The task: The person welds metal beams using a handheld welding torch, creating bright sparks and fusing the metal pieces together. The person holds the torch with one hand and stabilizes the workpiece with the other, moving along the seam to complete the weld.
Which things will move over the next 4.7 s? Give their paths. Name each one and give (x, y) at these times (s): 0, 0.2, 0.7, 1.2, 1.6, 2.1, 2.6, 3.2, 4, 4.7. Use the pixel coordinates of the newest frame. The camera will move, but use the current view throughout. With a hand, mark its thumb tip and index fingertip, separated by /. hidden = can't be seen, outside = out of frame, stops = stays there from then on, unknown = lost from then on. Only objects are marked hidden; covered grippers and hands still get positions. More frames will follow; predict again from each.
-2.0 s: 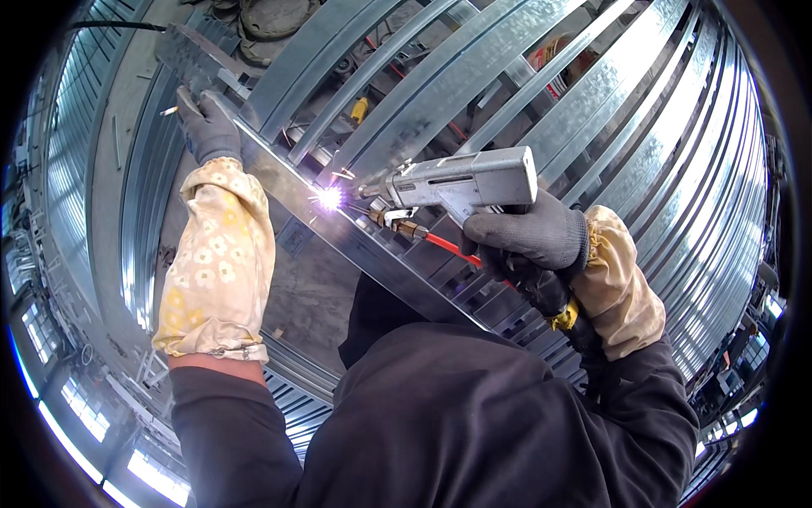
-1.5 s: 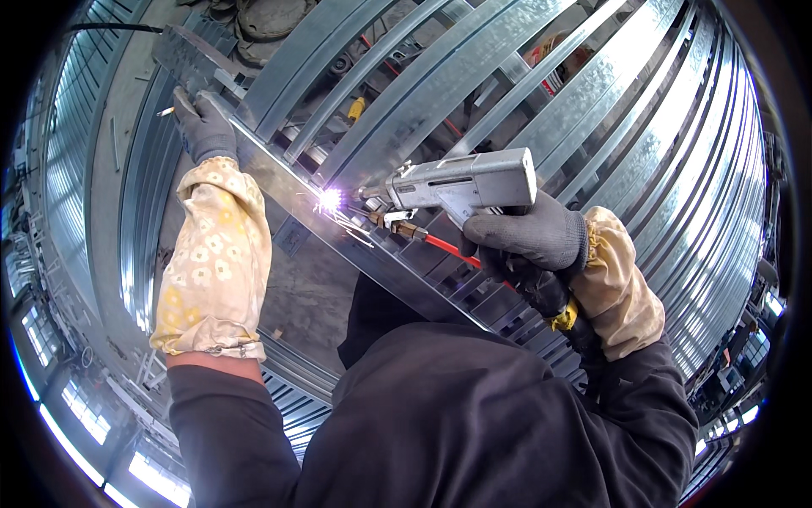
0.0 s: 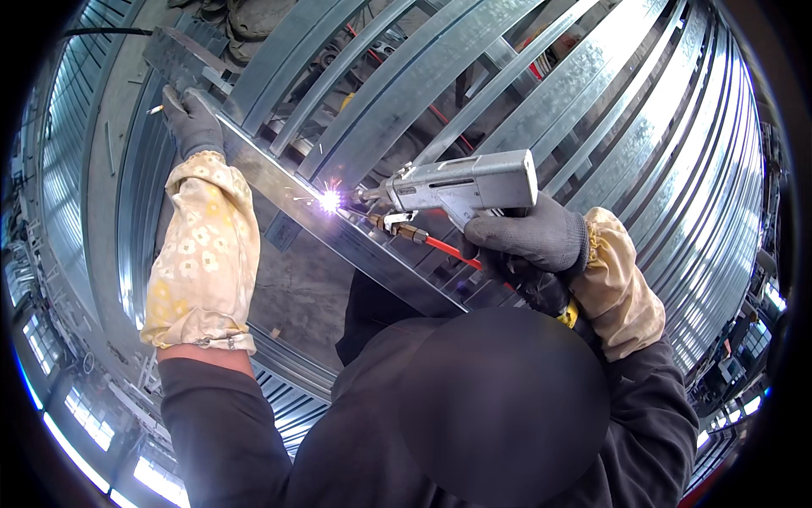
silver handheld welding torch: (458, 185) (461, 188) (465, 192) (485, 202) (483, 208) (483, 207) (484, 209) (493, 219) (531, 246) (505, 225)
lit cigarette: (156, 109) (156, 108) (157, 108) (153, 112) (175, 138) (173, 135) (172, 133) (173, 135) (176, 131) (223, 177)
left hand: (186, 90)/(169, 87) (186, 90)/(169, 87) (186, 89)/(170, 86) (186, 91)/(161, 89) (215, 116)/(183, 113) (212, 115)/(183, 111) (210, 114)/(181, 112) (211, 114)/(182, 112) (211, 109)/(182, 104) (266, 158)/(226, 150)
right hand: (473, 231)/(461, 224) (474, 228)/(465, 230) (476, 232)/(461, 221) (502, 252)/(482, 233) (497, 251)/(482, 243) (494, 247)/(491, 254) (495, 249)/(490, 255) (507, 263)/(494, 255) (541, 286)/(521, 262) (518, 253)/(496, 245)

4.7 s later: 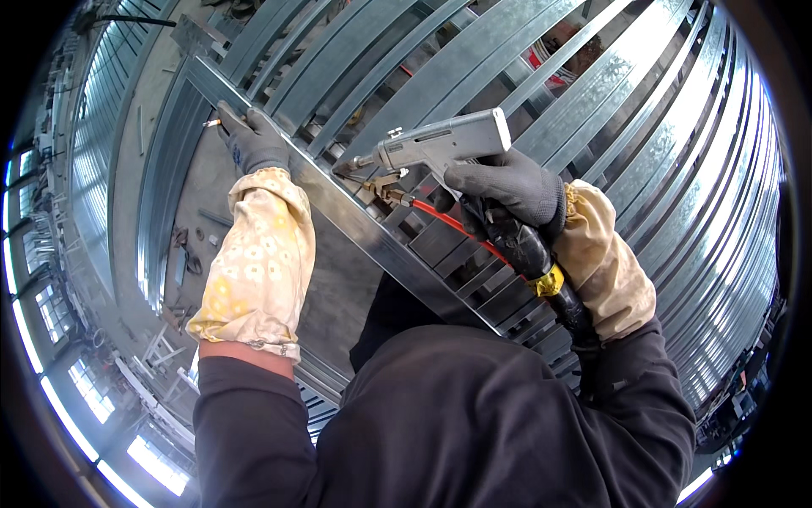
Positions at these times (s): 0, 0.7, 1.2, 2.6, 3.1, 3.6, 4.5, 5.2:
silver handheld welding torch: (439, 145) (438, 146) (442, 150) (456, 165) (463, 170) (468, 178) (480, 191) (507, 209)
right hand: (450, 171)/(438, 175) (448, 179)/(438, 171) (451, 183)/(445, 184) (466, 198)/(462, 208) (471, 204)/(467, 212) (476, 212)/(465, 216) (485, 225)/(488, 243) (514, 244)/(505, 250)

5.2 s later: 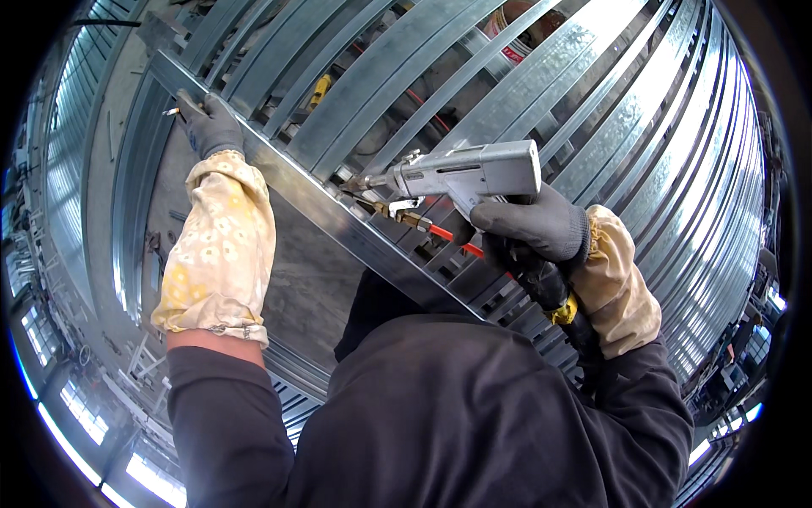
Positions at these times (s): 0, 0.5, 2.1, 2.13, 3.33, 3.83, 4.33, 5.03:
silver handheld welding torch: (467, 174) (463, 183) (478, 197) (479, 199) (489, 213) (494, 218) (496, 221) (500, 226)
lit cigarette: (171, 112) (171, 110) (172, 109) (171, 109) (186, 127) stops
left hand: (208, 94)/(182, 92) (209, 94)/(183, 93) (206, 91)/(183, 89) (206, 91)/(183, 90) (221, 111)/(193, 108) stops
right hand: (476, 209)/(468, 219) (476, 219)/(468, 225) (487, 232)/(476, 235) (489, 234)/(477, 236) (501, 250)/(489, 248) (503, 256)/(495, 255) (506, 260)/(497, 259) (510, 265)/(497, 262)

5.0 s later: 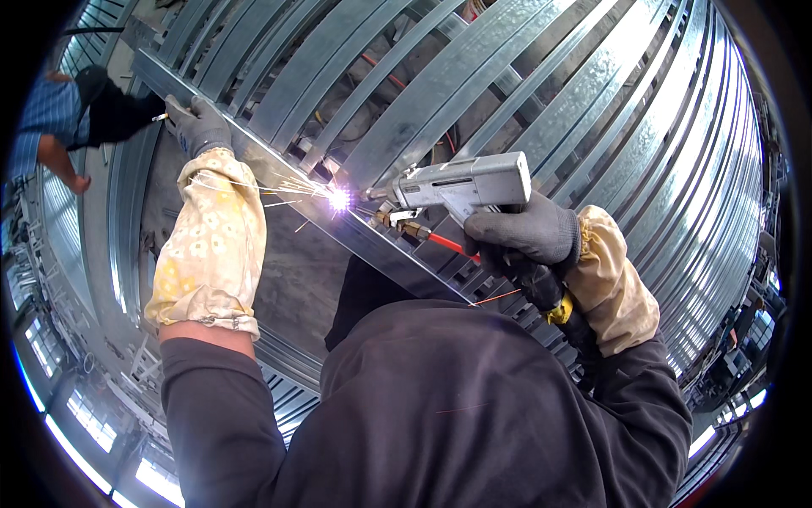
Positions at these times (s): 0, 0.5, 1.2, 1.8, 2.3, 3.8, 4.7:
silver handheld welding torch: (459, 185) (465, 190) (470, 196) (478, 203) (480, 206) (499, 206) hidden
lit cigarette: (160, 117) (160, 116) (161, 115) (161, 114) (160, 113) hidden outside
left hand: (192, 97)/(169, 98) (194, 97)/(170, 98) (193, 96)/(170, 97) (193, 95)/(169, 97) (191, 95)/(169, 95) (298, 268)/(271, 263) outside
right hand: (471, 225)/(461, 225) (477, 231)/(468, 233) (481, 235)/(475, 240) (488, 240)/(480, 242) (488, 240)/(481, 247) (547, 241)/(530, 254) (679, 498)/(682, 481)

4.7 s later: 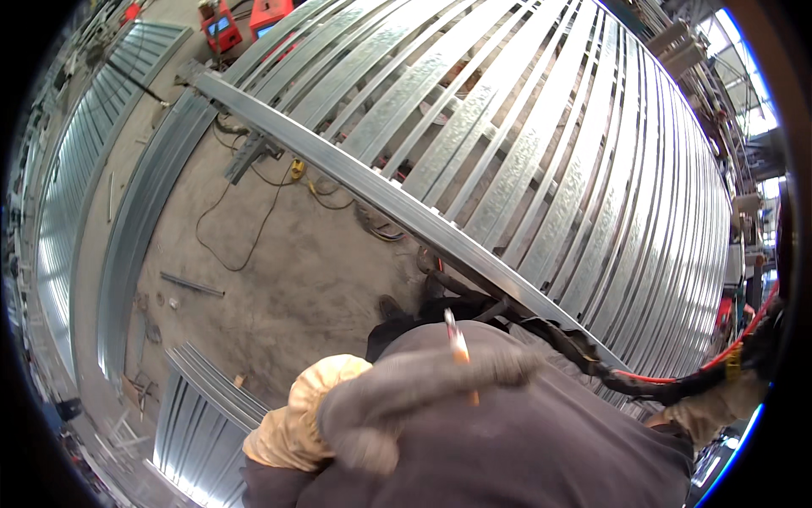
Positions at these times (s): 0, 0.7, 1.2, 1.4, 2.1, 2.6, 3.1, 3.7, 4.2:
silver handheld welding torch: hidden (612, 106) (476, 126) (462, 134) (458, 141) (458, 136) (459, 138) (463, 141) (467, 162)
lit cigarette: (459, 349) (669, 326) (493, 206) (317, 221) (290, 190) (291, 188) (293, 184) (291, 187) (305, 195)
left hand: (458, 416)/(517, 334) (733, 350)/(714, 363) (509, 204)/(514, 205) (315, 211)/(309, 214) (298, 191)/(294, 191) (302, 187)/(295, 191) (302, 183)/(301, 182) (303, 187)/(304, 189) (318, 183)/(307, 184)
right hand: (772, 274)/(757, 262) (638, 123)/(620, 134) (487, 128)/(476, 149) (473, 137)/(467, 159) (471, 144)/(464, 166) (469, 139)/(466, 162) (470, 140)/(464, 162) (475, 145)/(472, 166) (487, 161)/(484, 176)

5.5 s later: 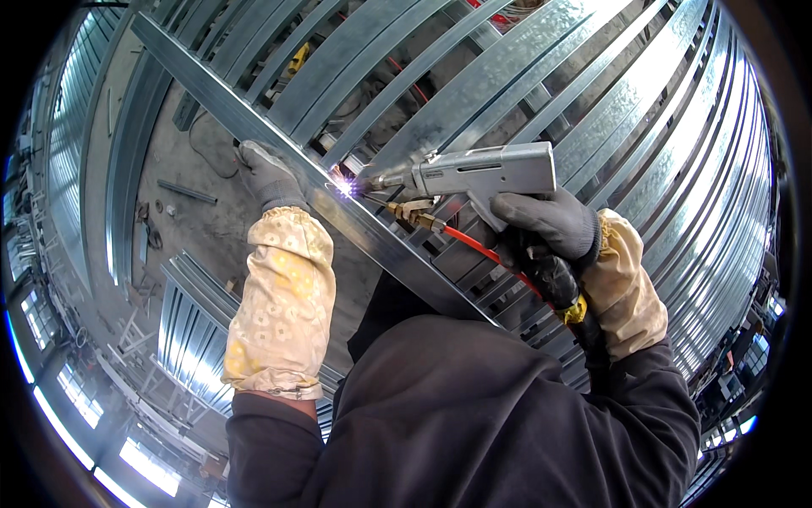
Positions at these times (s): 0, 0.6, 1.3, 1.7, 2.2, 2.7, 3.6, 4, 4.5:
silver handheld welding torch: (482, 175) (481, 179) (490, 185) (495, 190) (498, 198) (505, 207) (510, 218) (516, 225) (528, 238)
lit cigarette: (237, 146) (236, 145) (236, 143) (237, 141) (236, 142) (236, 142) (231, 143) (232, 142) (255, 150)
right hand: (499, 197)/(485, 214) (496, 207)/(479, 212) (503, 213)/(485, 218) (506, 219)/(500, 235) (509, 226)/(500, 240) (516, 233)/(508, 248) (522, 247)/(505, 247) (527, 253)/(505, 249) (544, 266)/(518, 258)

